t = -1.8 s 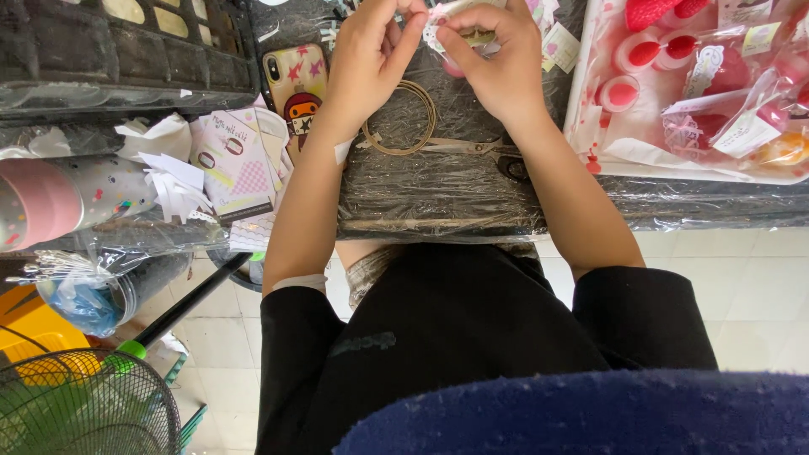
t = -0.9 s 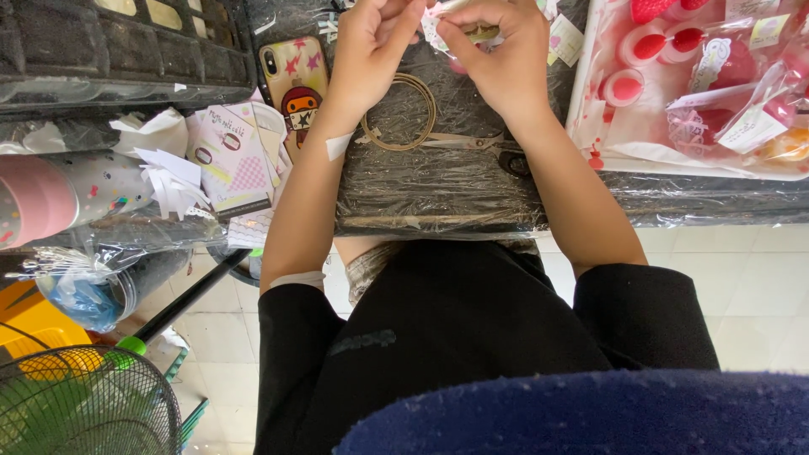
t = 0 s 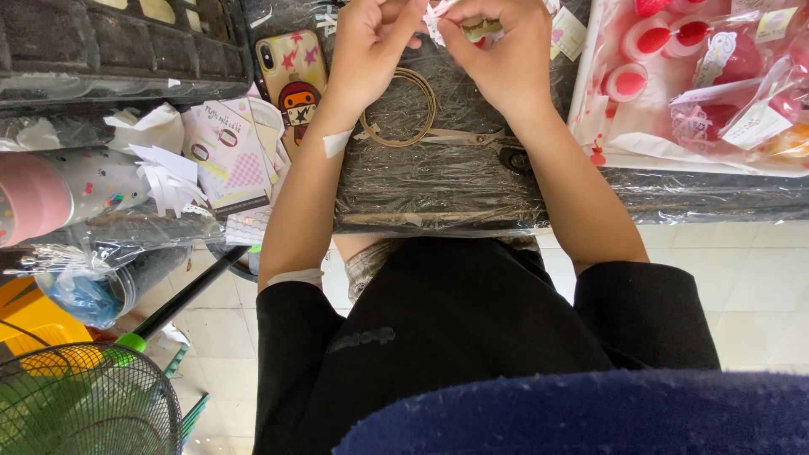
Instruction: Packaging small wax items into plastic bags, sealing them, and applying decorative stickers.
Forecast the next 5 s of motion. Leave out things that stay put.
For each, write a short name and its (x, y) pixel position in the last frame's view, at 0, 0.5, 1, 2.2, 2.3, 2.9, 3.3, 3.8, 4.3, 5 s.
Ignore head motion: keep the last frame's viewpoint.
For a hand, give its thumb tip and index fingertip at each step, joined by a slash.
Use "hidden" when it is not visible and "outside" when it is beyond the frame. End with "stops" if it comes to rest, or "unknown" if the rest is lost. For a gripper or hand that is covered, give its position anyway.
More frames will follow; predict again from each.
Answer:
clear bag with pink wax item and strawberry header: (463, 25) (462, 26) (463, 26) (468, 29) (469, 29) (448, 30) (391, 3) (421, 8) (428, 16) (437, 22)
pink tweezers: hidden hidden hidden hidden hidden hidden (515, 25) (511, 12) (473, 6) (501, 16)
left hand: (420, 6)/(432, 4) (419, 7)/(433, 7) (421, 10)/(433, 10) (437, 32)/(425, 11) (436, 33)/(426, 12) (420, 13)/(416, 1) outside outside outside (407, 3)/(419, 0)
right hand: (448, 23)/(453, 19) (447, 22)/(455, 21) (446, 24)/(455, 19) (448, 24)/(469, 7) (451, 28)/(468, 7) (460, 5)/(474, 1) unknown

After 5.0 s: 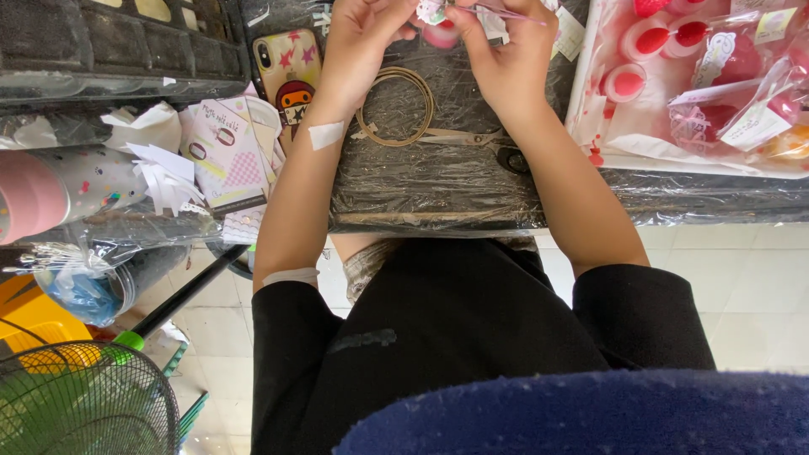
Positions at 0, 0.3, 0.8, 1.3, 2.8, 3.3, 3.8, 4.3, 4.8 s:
clear bag with pink wax item and strawberry header: (439, 20) (439, 20) (441, 21) (432, 15) hidden hidden outside (414, 51) (419, 50)
pink tweezers: (503, 14) (510, 9) (498, 2) hidden outside outside outside (456, 16) (448, 20)
left hand: (409, 2)/outside (410, 4)/(422, 1) (413, 6)/outside outside unknown
right hand: (453, 9)/outside (455, 10)/outside (461, 1)/outside outside/(516, 2) (358, 13)/outside (356, 7)/outside (375, 9)/outside (428, 35)/(433, 30) (436, 36)/(432, 30)

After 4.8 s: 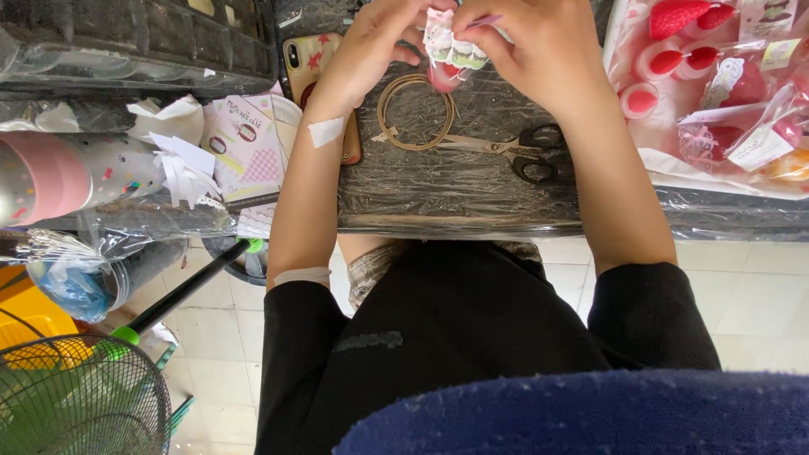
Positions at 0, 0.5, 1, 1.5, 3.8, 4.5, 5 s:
pink tweezers: (485, 21) (469, 31) (468, 29) (474, 26) (506, 26) stops
left hand: outside/(443, 7) (420, 8)/(441, 14) (421, 12)/(436, 17) (427, 28)/(440, 20) (440, 33)/(441, 32) (439, 32)/(436, 32) (441, 42)/(437, 29)
right hand: (472, 36)/(470, 30) (466, 40)/(465, 35) (468, 37)/(462, 33) (469, 36)/(467, 31) (461, 31)/(476, 12) (465, 22)/(474, 16) (467, 17)/(474, 14)

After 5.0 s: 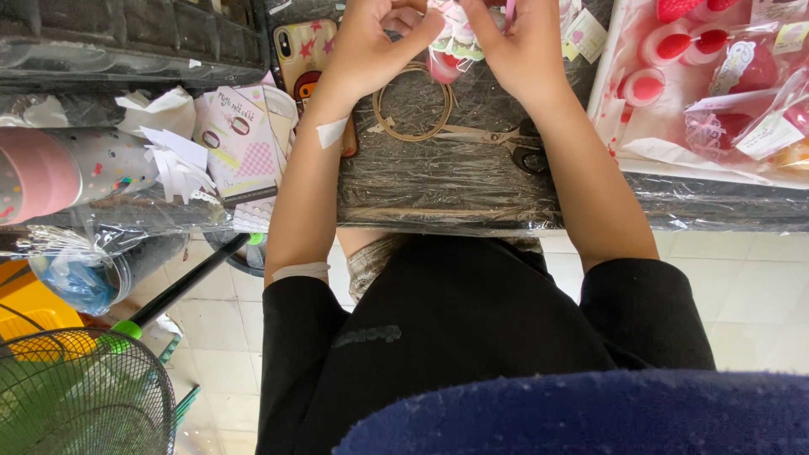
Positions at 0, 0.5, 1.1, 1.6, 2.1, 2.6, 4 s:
clear bag with pink wax item and strawberry header: (451, 42) (453, 38) (450, 36) (443, 19) outside outside (445, 33)
pink tweezers: (509, 9) (510, 8) (504, 1) outside outside outside (526, 35)
left hand: (439, 24)/(434, 10) (443, 18)/(437, 7) (434, 0)/outside (426, 20)/(436, 1) outside outside (415, 72)/(414, 9)
right hand: outside (471, 4)/outside outside outside (441, 15)/outside (450, 9)/outside (468, 97)/(500, 64)

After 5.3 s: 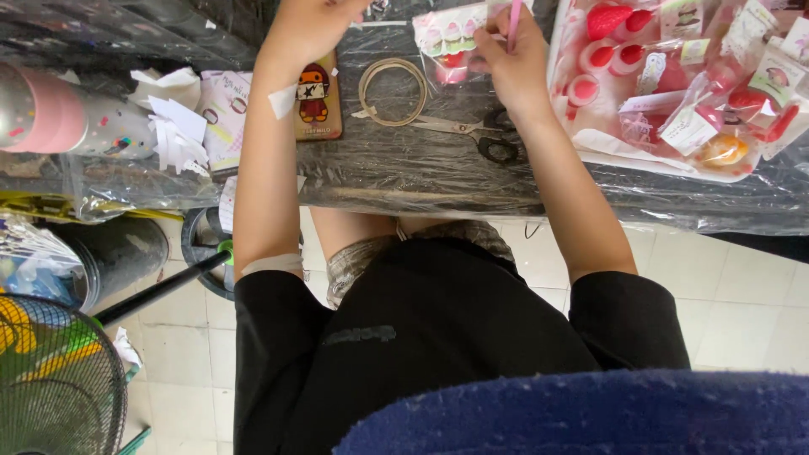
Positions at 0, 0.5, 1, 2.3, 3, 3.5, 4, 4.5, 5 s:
clear bag with pink wax item and strawberry header: (451, 45) (435, 41) (435, 41) hidden hidden (457, 35) (469, 41) (472, 33) (475, 19)
pink tweezers: (514, 23) (331, 121) (325, 130) (361, 26) (378, 17) outside outside outside outside
sheet of white adhesive dots: (229, 202) (229, 202) (328, 182) (343, 129) (299, 104) (305, 81) stops
right hand: (479, 32)/(500, 29) (336, 151)/(342, 132) (323, 165)/(324, 137) (339, 65)/(335, 50) (379, 34)/(377, 33) (514, 5)/outside (506, 9)/(519, 6) (494, 21)/(524, 8) (506, 6)/(533, 0)

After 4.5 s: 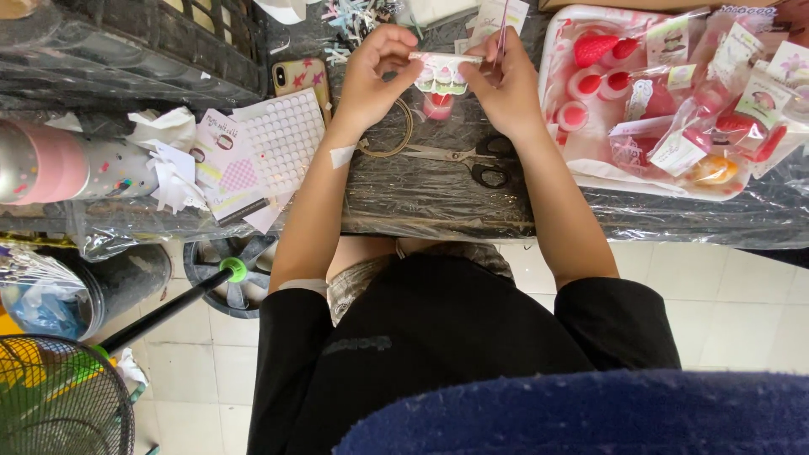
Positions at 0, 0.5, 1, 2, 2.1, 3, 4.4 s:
clear bag with pink wax item and strawberry header: (442, 82) (444, 71) (447, 66) (464, 54) (469, 60) (607, 65) (700, 74)
pink tweezers: (502, 30) (510, 23) (528, 15) (546, 22) (544, 25) hidden hidden
left hand: (421, 67)/(416, 42) (413, 54)/(418, 29) (430, 78)/(435, 51) (414, 58)/(424, 43) (416, 57)/(425, 45) (415, 61)/(422, 53) (415, 55)/(427, 60)
right hand: (464, 69)/(491, 58) (474, 56)/(498, 51) (482, 46)/(509, 42) (500, 37)/(529, 35) (505, 35)/(533, 33) (658, 34)/(662, 51) (752, 66)/(758, 77)

